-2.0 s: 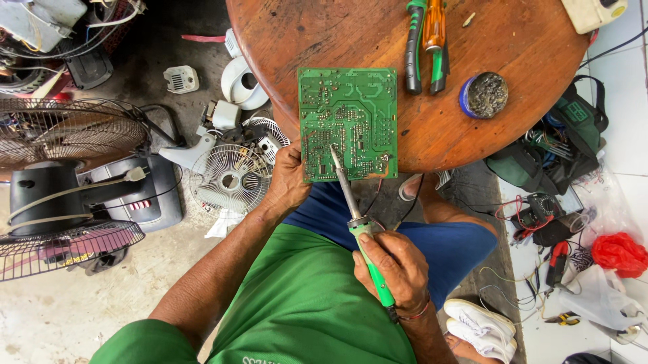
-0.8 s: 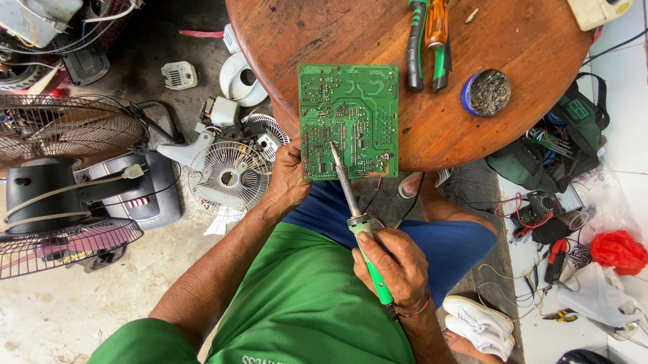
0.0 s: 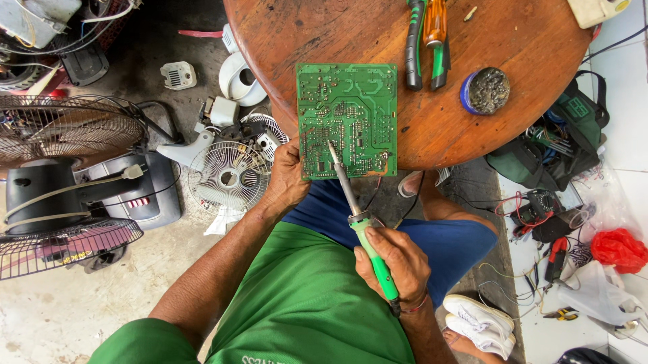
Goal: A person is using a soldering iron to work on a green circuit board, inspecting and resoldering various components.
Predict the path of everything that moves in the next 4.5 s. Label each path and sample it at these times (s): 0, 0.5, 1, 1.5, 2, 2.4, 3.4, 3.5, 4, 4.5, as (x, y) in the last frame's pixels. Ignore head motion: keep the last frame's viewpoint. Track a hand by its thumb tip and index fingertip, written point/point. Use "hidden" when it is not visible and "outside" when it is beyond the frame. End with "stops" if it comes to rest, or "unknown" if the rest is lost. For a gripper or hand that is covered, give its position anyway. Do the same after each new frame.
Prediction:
green-handled soldering iron: (360, 224) (365, 227) (355, 228) (361, 226) (372, 222) (358, 226) (363, 226) (362, 227) (362, 226) (371, 232)
right hand: (357, 249)/(370, 232) (362, 251)/(376, 233) (350, 250)/(358, 234) (357, 250)/(369, 232) (375, 245)/(382, 227) (356, 250)/(363, 232) (360, 250)/(372, 232) (360, 251)/(372, 232) (360, 250)/(372, 232) (368, 255)/(382, 238)

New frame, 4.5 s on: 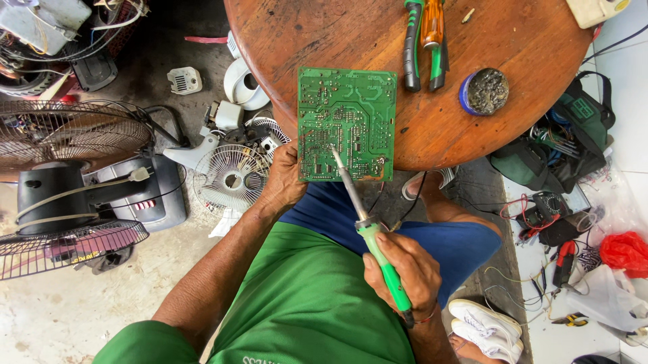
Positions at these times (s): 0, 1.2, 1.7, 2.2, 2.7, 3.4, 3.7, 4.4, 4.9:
green and brown circuit board: (346, 125) (347, 123) (341, 128) (343, 129) (295, 92) (343, 106) (334, 104) (330, 114) (330, 114)
green-handled soldering iron: (370, 232) (377, 237) (429, 241) (431, 245) (441, 248) (446, 247) (441, 244) (454, 237) (454, 240)
left hand: (320, 150)/(326, 152) (321, 147)/(327, 153) (283, 153)/(295, 154) (299, 172)/(310, 161) (266, 138)/(274, 128) (350, 183)/(340, 161) (343, 184)/(339, 149) outside (306, 197)/(292, 145)
right hand: (366, 254)/(380, 237) (373, 263)/(388, 246) (421, 266)/(439, 253) (423, 271)/(442, 259) (432, 273)/(452, 262) (438, 274)/(458, 261) (434, 271)/(454, 259) (449, 265)/(469, 249) (446, 266)/(467, 251)

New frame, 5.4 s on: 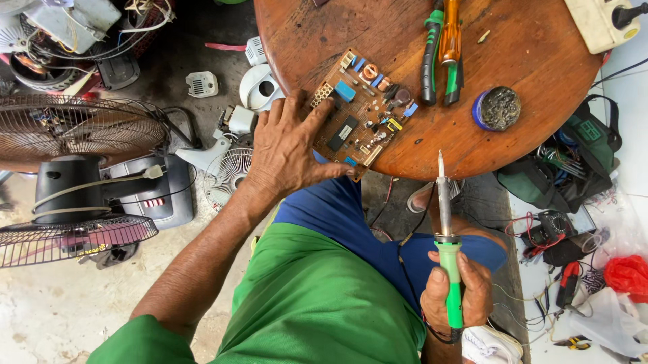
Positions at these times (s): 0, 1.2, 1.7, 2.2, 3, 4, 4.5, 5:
green and brown circuit board: (358, 113) (362, 103) (348, 95) (347, 105) (343, 112) (347, 120) (340, 116) (362, 128)
green-handled soldering iron: (448, 245) (456, 249) (464, 255) (466, 264) (464, 269) (464, 270) (465, 270) (470, 270)
left hand: (355, 179)/(331, 97) (341, 146)/(323, 92) (250, 108)/(355, 104) (249, 113)/(366, 116) (245, 127)/(356, 118) (255, 129)/(355, 118) (246, 133)/(348, 114) (266, 156)/(345, 123)
right hand: (441, 269)/(461, 258) (450, 273)/(468, 261) (460, 282)/(478, 268) (461, 294)/(480, 279) (458, 299)/(480, 285) (457, 299)/(478, 284) (459, 299)/(479, 284) (463, 300)/(483, 285)

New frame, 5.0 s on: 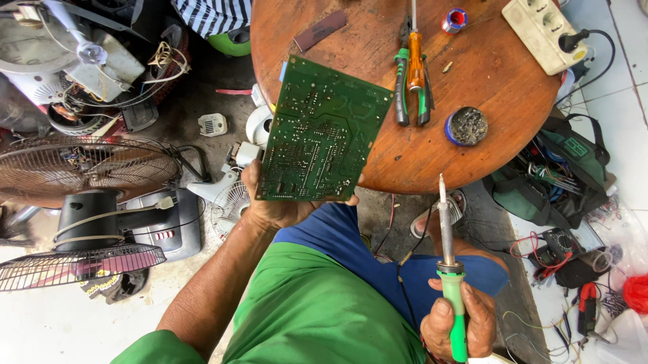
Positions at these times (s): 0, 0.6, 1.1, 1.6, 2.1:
green and brown circuit board: (321, 131) (309, 132) (332, 119) (332, 111) (319, 111)
green-handled soldering iron: (451, 272) (452, 268) (450, 270) (449, 266) (464, 250)
left hand: (254, 166)/(322, 138) (240, 159)/(331, 133) (335, 184)/(314, 104) (347, 169)/(310, 98) (412, 349)/(446, 342)
right hand: (446, 301)/(465, 286) (447, 297)/(467, 283) (445, 298)/(466, 283) (445, 293)/(464, 277) (461, 279)/(480, 264)

